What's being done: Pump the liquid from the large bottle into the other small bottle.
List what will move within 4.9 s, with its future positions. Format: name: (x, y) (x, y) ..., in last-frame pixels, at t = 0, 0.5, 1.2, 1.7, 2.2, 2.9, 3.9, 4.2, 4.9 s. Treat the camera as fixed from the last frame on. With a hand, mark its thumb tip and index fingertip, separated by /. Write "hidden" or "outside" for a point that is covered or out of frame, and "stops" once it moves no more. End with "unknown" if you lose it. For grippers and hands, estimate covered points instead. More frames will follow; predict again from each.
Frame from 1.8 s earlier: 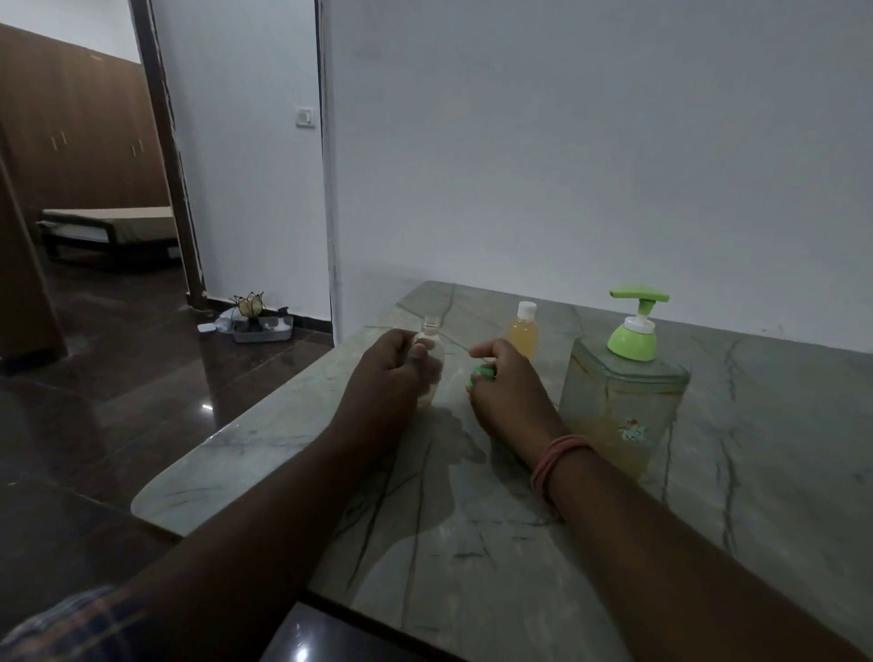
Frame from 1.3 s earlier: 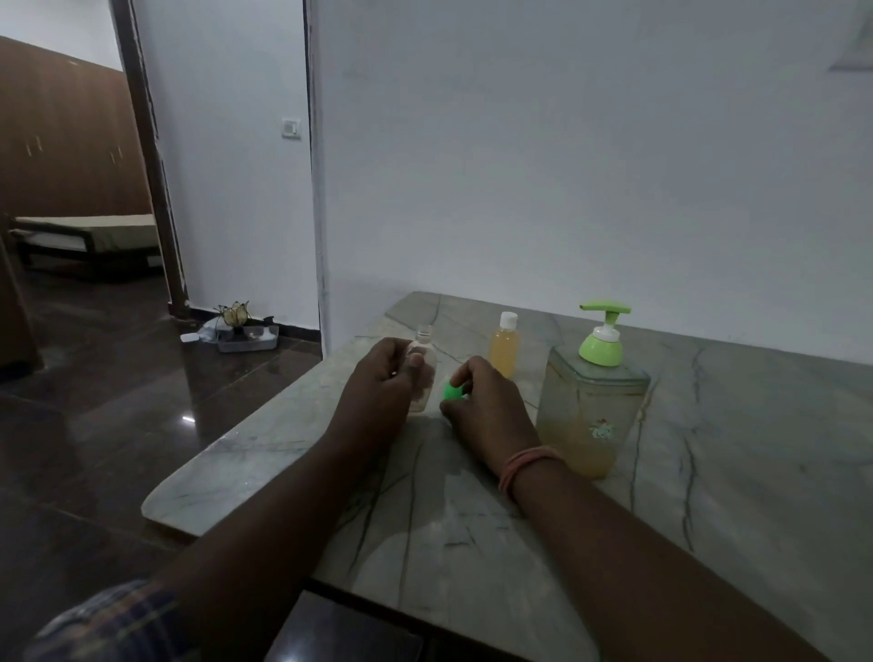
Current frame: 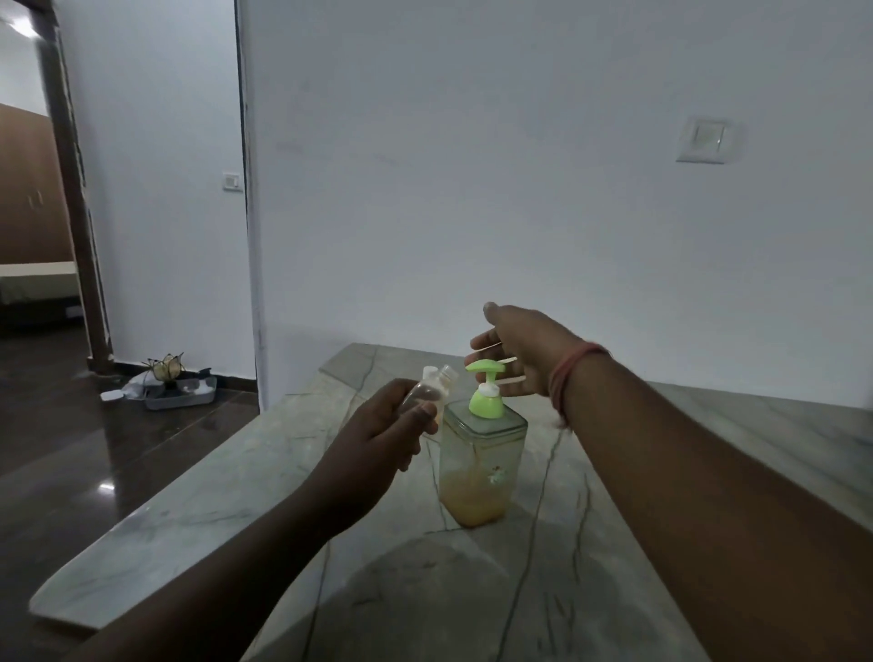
left hand: (430, 408)/(441, 399) (444, 404)/(451, 398) (424, 409)/(454, 395) (432, 395)/(436, 394) (423, 399)/(435, 393) (411, 385)/(438, 392) (420, 393)/(443, 399) stops
right hand: (487, 313)/(471, 350) (481, 352)/(469, 377) (457, 354)/(464, 377) (452, 332)/(466, 359) (458, 335)/(463, 356) (466, 335)/(457, 346) (448, 345)/(453, 369) (452, 343)/(458, 358) (465, 349)/(465, 370)

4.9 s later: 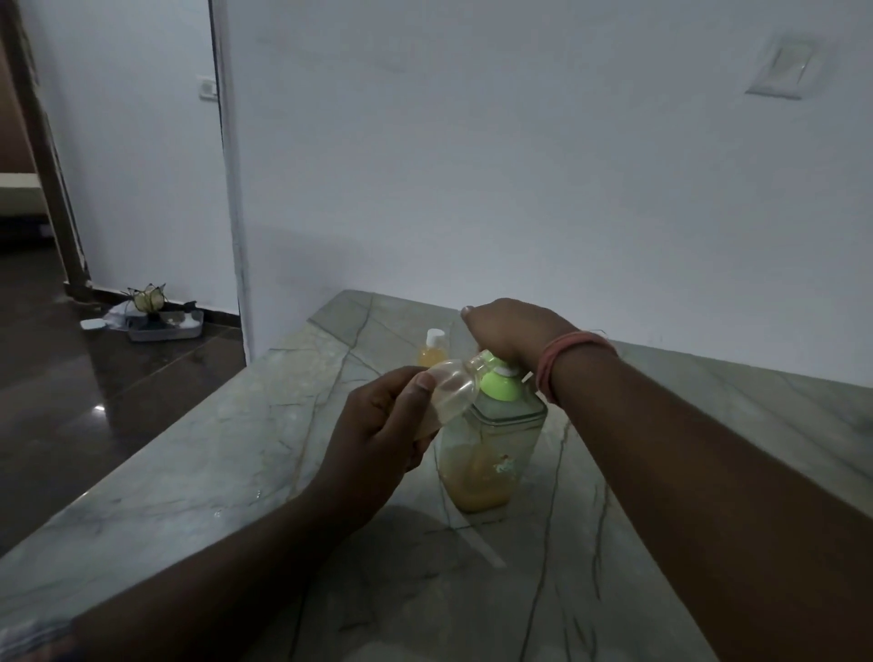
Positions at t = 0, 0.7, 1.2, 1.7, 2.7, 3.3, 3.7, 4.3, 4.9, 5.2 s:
right hand: (484, 319)/(480, 342) (486, 324)/(479, 342) (473, 314)/(476, 341) (485, 320)/(479, 340) (477, 320)/(473, 341) (456, 328)/(459, 362) (469, 324)/(463, 353) (448, 320)/(463, 353) (444, 310)/(462, 346) (441, 306)/(455, 342)

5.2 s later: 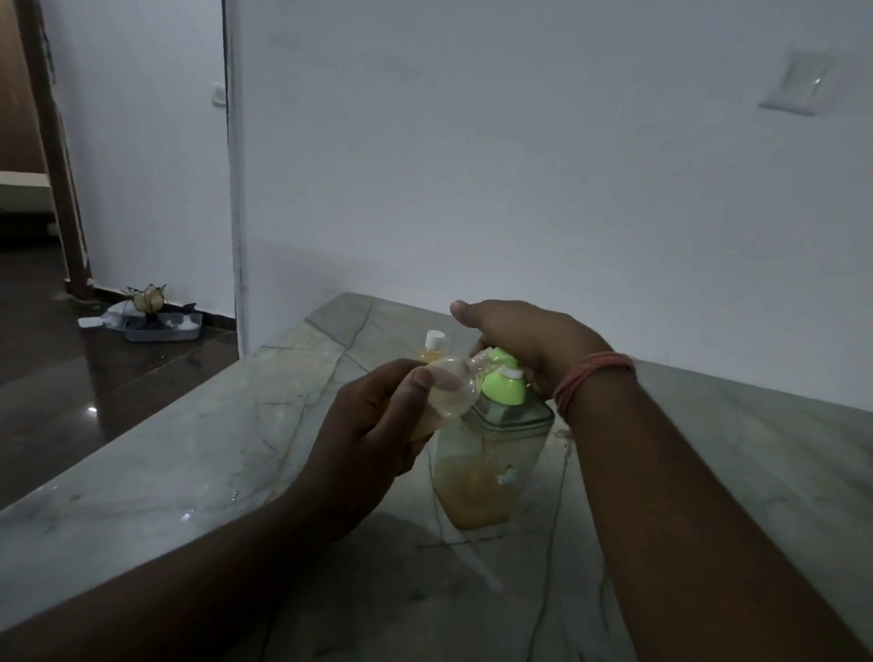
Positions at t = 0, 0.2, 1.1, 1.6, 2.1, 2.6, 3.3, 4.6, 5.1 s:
small clear plastic bottle: (443, 392) (444, 391) (443, 392) (441, 388) (441, 390) (440, 388) (437, 389) (428, 376) (435, 381)
left hand: (425, 374)/(456, 384) (426, 374)/(454, 386) (423, 376)/(454, 388) (421, 369)/(453, 381) (423, 371)/(450, 383) (425, 371)/(452, 377) (426, 373)/(452, 362) (418, 366)/(435, 359) (419, 370)/(443, 358)
right hand: (443, 301)/(456, 341) (441, 322)/(462, 352) (451, 315)/(465, 341) (458, 312)/(474, 329) (467, 313)/(476, 333) (471, 304)/(479, 332) (462, 288)/(481, 317) (507, 335)/(507, 354) (504, 325)/(504, 337)

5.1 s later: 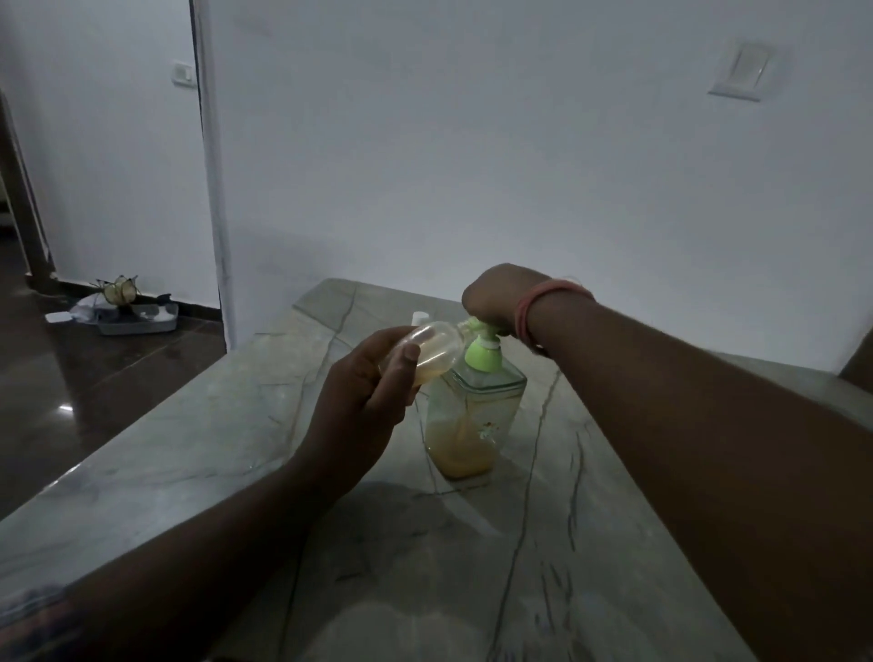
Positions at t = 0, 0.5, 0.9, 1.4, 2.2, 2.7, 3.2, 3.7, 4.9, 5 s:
right hand: (483, 304)/(483, 315) (481, 300)/(484, 313) (479, 303)/(483, 313) (471, 302)/(479, 314) (466, 293)/(476, 311) stops

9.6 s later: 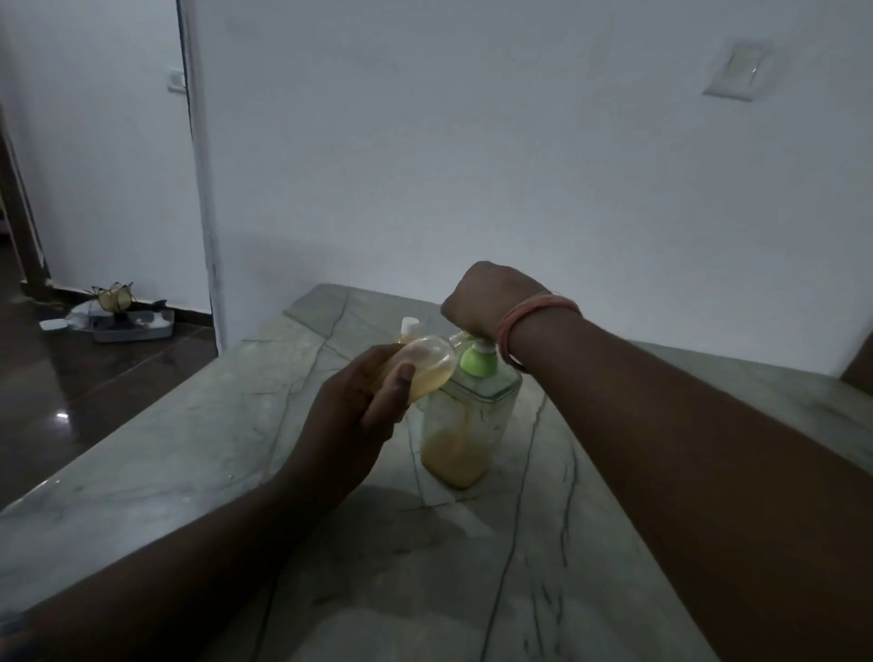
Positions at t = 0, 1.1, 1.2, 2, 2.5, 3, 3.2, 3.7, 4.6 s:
right hand: (459, 304)/(466, 311) (451, 305)/(468, 314) (449, 300)/(465, 309) stops

